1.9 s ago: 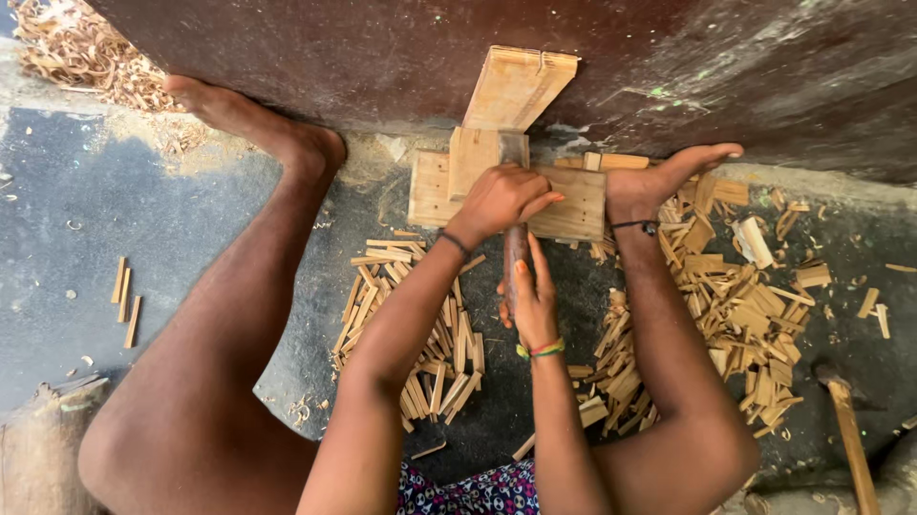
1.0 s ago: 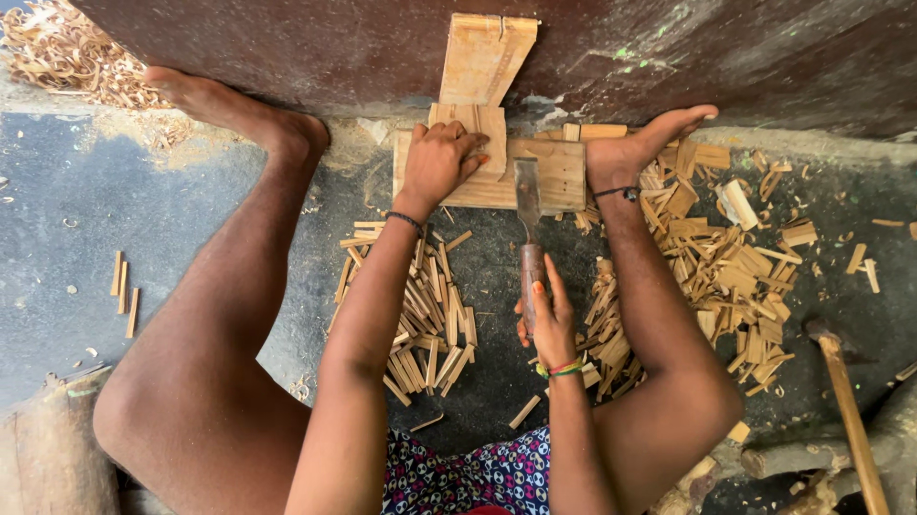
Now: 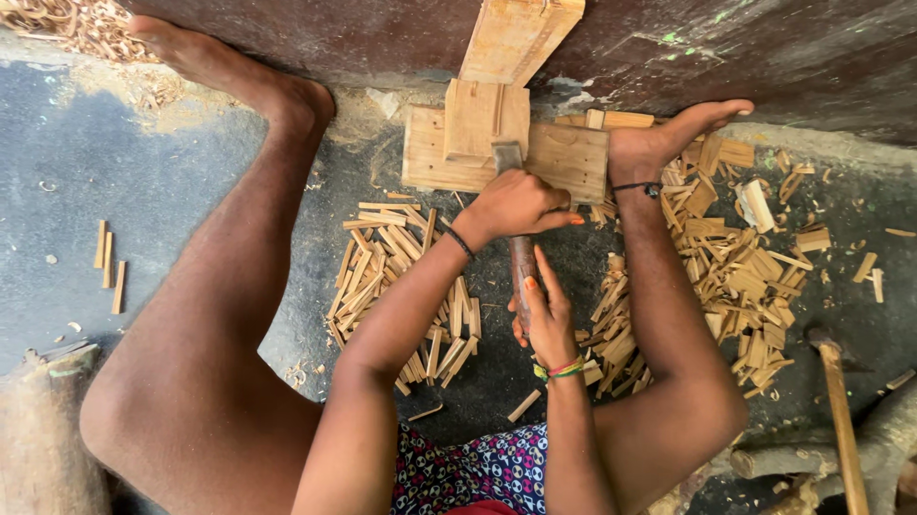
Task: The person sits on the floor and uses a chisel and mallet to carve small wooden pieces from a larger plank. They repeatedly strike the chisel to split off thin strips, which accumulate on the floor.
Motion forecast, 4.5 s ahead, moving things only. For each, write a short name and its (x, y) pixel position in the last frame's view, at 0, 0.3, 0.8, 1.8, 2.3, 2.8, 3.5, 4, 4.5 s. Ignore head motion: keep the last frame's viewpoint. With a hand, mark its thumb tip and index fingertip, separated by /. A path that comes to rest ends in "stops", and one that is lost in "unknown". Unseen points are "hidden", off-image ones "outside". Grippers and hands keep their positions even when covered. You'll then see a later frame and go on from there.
wood-handled chisel: (519, 236) (518, 231) (515, 217) (520, 179) (541, 213) (529, 236) (507, 281) (503, 276) (524, 271)
left hand: (580, 223)/(555, 212) (574, 215)/(546, 206) (572, 194)/(534, 186) (550, 147)/(535, 136) (495, 168)/(482, 127) (488, 170)/(478, 140) (477, 169)/(477, 139) (476, 165)/(474, 131) (511, 147)/(509, 108)
right hand: (529, 281)/(537, 247) (530, 276)/(537, 243) (522, 253)/(531, 221) (534, 216)/(533, 186) (548, 247)/(548, 221) (536, 268)/(539, 240) (505, 311)/(522, 283) (503, 309)/(519, 281) (524, 313)/(537, 282)

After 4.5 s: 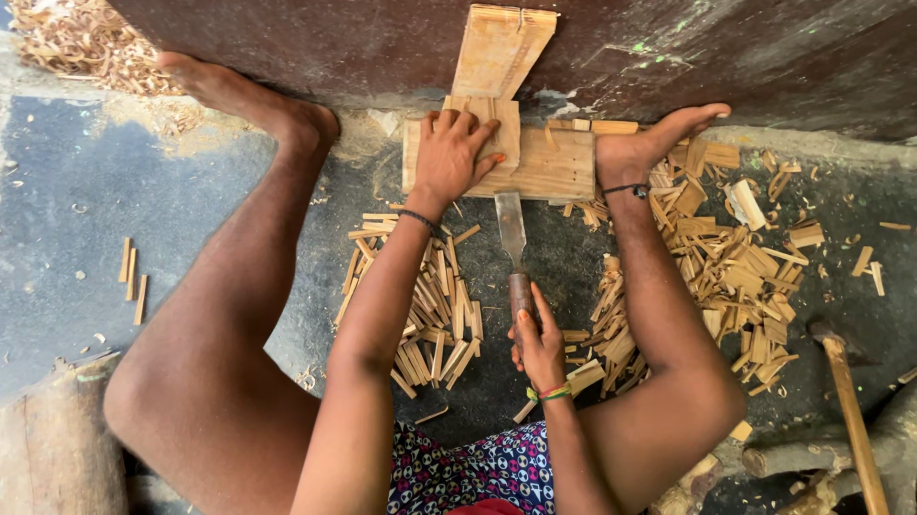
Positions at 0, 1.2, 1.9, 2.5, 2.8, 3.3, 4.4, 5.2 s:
wood-handled chisel: (519, 275) (542, 259) (524, 245) (519, 242) (509, 243) (505, 232) (526, 225) (507, 231)
left hand: (498, 158)/(494, 123) (501, 168)/(484, 101) (569, 225)/(549, 219) (568, 217)/(538, 216) (560, 224)/(521, 216) (557, 220)/(518, 204) (583, 220)/(563, 204) (555, 212)/(529, 214)
right hand: (522, 314)/(533, 285) (548, 301)/(557, 270) (538, 287)/(542, 256) (532, 280)/(537, 252) (516, 281)/(524, 253) (508, 267)/(516, 241) (539, 264)/(542, 237) (522, 271)/(526, 241)

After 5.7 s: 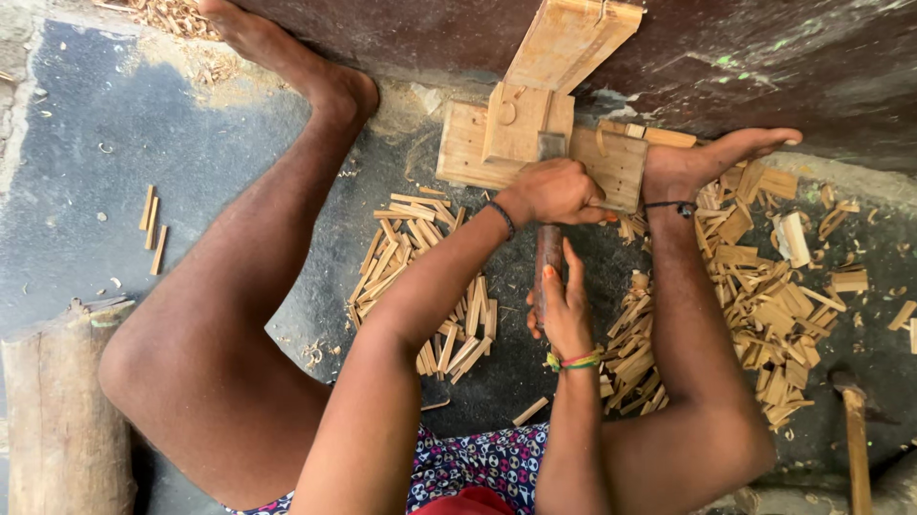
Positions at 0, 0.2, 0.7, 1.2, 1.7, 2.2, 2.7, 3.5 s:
wood-handled chisel: (550, 227) (543, 219) (545, 199) (549, 184) (584, 224) (608, 238) (576, 260) (549, 245)
left hand: (608, 220)/(571, 212) (601, 211)/(566, 200) (606, 198)/(568, 179) (615, 177)/(579, 166) (533, 168)/(529, 139) (550, 167)/(554, 135) (581, 192)/(576, 126) (603, 236)/(575, 224)
right hand: (548, 267)/(562, 239) (543, 258)/(556, 230) (540, 235)/(553, 210) (550, 221)/(557, 197) (591, 262)/(589, 236) (609, 278)/(615, 250) (580, 301)/(588, 270) (560, 286)/(564, 257)

